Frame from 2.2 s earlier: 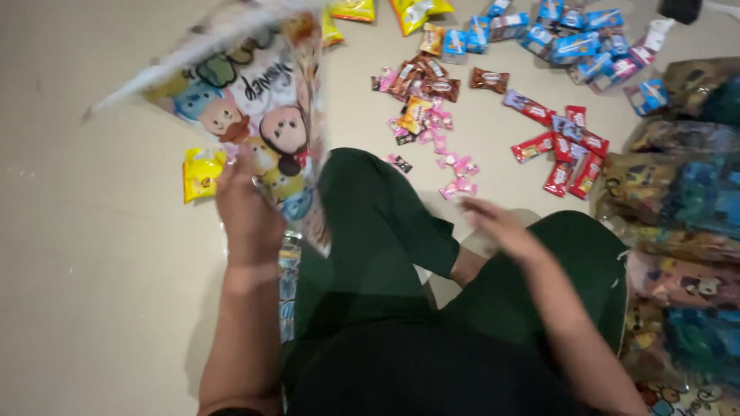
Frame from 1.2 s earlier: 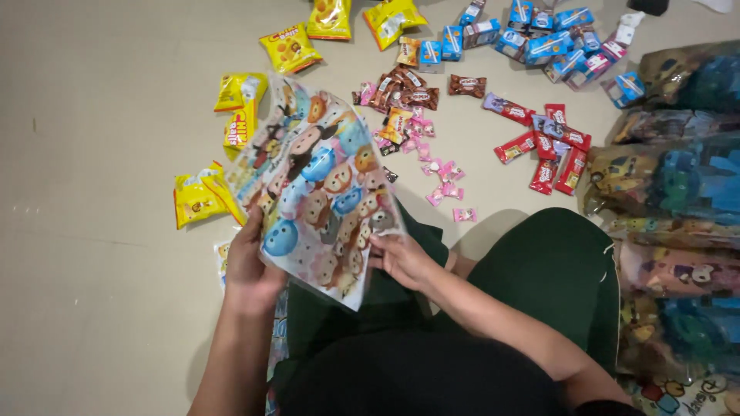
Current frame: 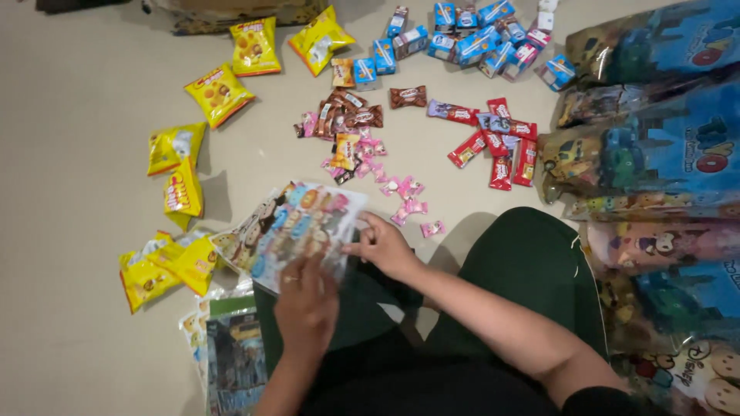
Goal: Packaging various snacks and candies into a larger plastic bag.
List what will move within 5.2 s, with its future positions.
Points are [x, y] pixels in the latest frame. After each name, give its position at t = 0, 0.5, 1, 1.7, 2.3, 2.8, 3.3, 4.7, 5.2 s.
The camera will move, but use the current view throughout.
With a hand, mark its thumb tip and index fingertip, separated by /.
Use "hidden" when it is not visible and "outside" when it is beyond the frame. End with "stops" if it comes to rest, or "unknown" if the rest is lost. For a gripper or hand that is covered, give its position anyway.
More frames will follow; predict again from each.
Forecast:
cartoon-printed plastic bag: [295, 235] [258, 199] [263, 206] [295, 198] [309, 205] [305, 212] [272, 215] [269, 206] [230, 203]
blue milk carton: [476, 44] [476, 44] [468, 58] [346, 223] [351, 226] [339, 217] [284, 212] hidden hidden
yellow Chiki Balls snack bag: [191, 261] [191, 261] [191, 261] [191, 261] [191, 261] [191, 261] [191, 261] [184, 253] [127, 199]
left hand: [321, 272]/[321, 251] [282, 234]/[279, 220] [299, 246]/[295, 235] [334, 229]/[330, 216] [326, 223]/[317, 239] [311, 228]/[309, 239] [278, 212]/[272, 230] [187, 242]/[139, 261] [148, 233]/[49, 213]
right hand: [343, 251]/[345, 215] [434, 115]/[439, 102] [453, 70]/[470, 50] [366, 240]/[363, 205] [345, 244]/[358, 204] [328, 228]/[353, 179] [292, 207]/[321, 154] [317, 193]/[313, 179] [292, 197]/[299, 144]

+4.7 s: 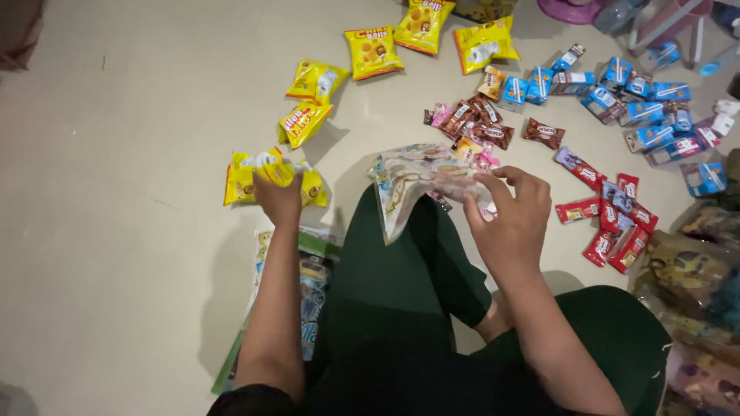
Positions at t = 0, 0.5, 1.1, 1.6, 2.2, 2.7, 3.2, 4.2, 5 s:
cartoon-printed plastic bag: [422, 183] [430, 172] [426, 180] [401, 183] [416, 186] [435, 163] [439, 178] [426, 178] [420, 180]
yellow Chiki Balls snack bag: [289, 179] [323, 124] [612, 147] [493, 187] [419, 178] [428, 154] [418, 154] [398, 154] hidden
small orange snack packet: [468, 150] [468, 150] [468, 150] [468, 150] [468, 150] [467, 151] [466, 151] [428, 187] hidden
left hand: [299, 172]/[254, 168] [328, 159]/[281, 109] [418, 229]/[417, 220] [386, 215]/[383, 162] [391, 203]/[382, 145] [410, 199]/[411, 146] [405, 198]/[407, 152] [391, 204]/[390, 136] [382, 214]/[374, 154]
right hand: [470, 193]/[479, 180] [488, 194]/[529, 153] [623, 196]/[649, 176] [514, 211]/[541, 187] [464, 182]/[453, 156] [482, 155]/[478, 127] [456, 175]/[460, 176] [544, 170]/[566, 151] [449, 217]/[450, 205]

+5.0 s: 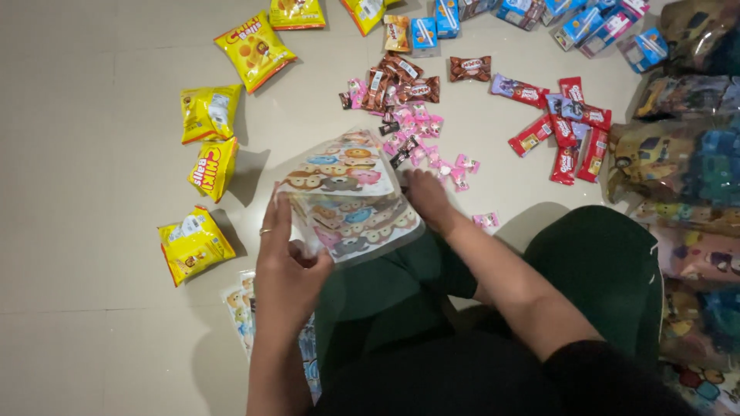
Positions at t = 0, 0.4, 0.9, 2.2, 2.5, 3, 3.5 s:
cartoon-printed plastic bag: [347, 199] [355, 201] [367, 194] [366, 197] [358, 199] [361, 199] [279, 118]
small black-wrapped candy: [405, 185] [436, 146] hidden hidden hidden hidden hidden
red wafer bar: [564, 163] [564, 163] [564, 163] [556, 141] [435, 233] [355, 207] hidden
left hand: [321, 255]/[283, 197] [332, 248]/[293, 183] [342, 234]/[307, 164] [346, 250]/[315, 174] [352, 249]/[321, 171] [342, 255]/[309, 184] [259, 240]/[195, 232]
right hand: [408, 191]/[405, 178] [425, 149]/[425, 165] [426, 206]/[431, 144] [564, 150]/[562, 129] [471, 244]/[461, 212] [423, 197]/[412, 139] [349, 112]/[357, 102]

